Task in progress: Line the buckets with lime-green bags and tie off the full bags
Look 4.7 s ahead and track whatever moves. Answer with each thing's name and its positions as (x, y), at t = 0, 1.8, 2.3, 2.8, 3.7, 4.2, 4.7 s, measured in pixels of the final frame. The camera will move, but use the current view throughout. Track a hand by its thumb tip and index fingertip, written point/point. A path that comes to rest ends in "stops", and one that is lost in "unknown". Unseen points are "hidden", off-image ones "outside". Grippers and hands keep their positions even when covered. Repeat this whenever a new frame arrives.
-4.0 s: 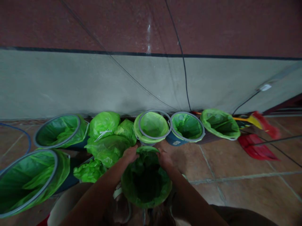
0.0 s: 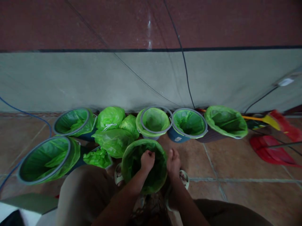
bucket lined with a lime-green bag: (144, 166) (148, 164) (149, 164) (148, 161) (148, 164) stops
left hand: (153, 153)/(153, 155) (145, 138)/(143, 132) (145, 139)/(145, 138) (142, 141)/(142, 134) (143, 141)/(145, 138) (143, 137)/(143, 132) (145, 140)/(145, 138)

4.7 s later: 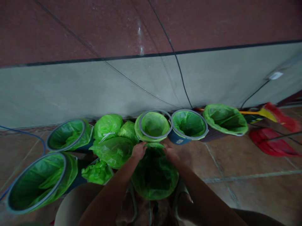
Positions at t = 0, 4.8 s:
bucket lined with a lime-green bag: (154, 171) (150, 177)
left hand: (146, 147)/(146, 144) (133, 133)/(130, 132)
right hand: (162, 148)/(160, 145) (169, 131)/(169, 134)

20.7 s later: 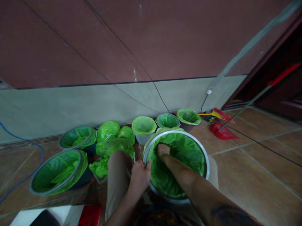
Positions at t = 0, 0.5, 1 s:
bucket lined with a lime-green bag: (176, 166) (176, 165) (162, 156)
grey plastic bucket rim ring: (176, 166) (176, 165) (163, 156)
left hand: (149, 160)/(149, 164) (149, 160)/(149, 165) (144, 155)/(144, 159)

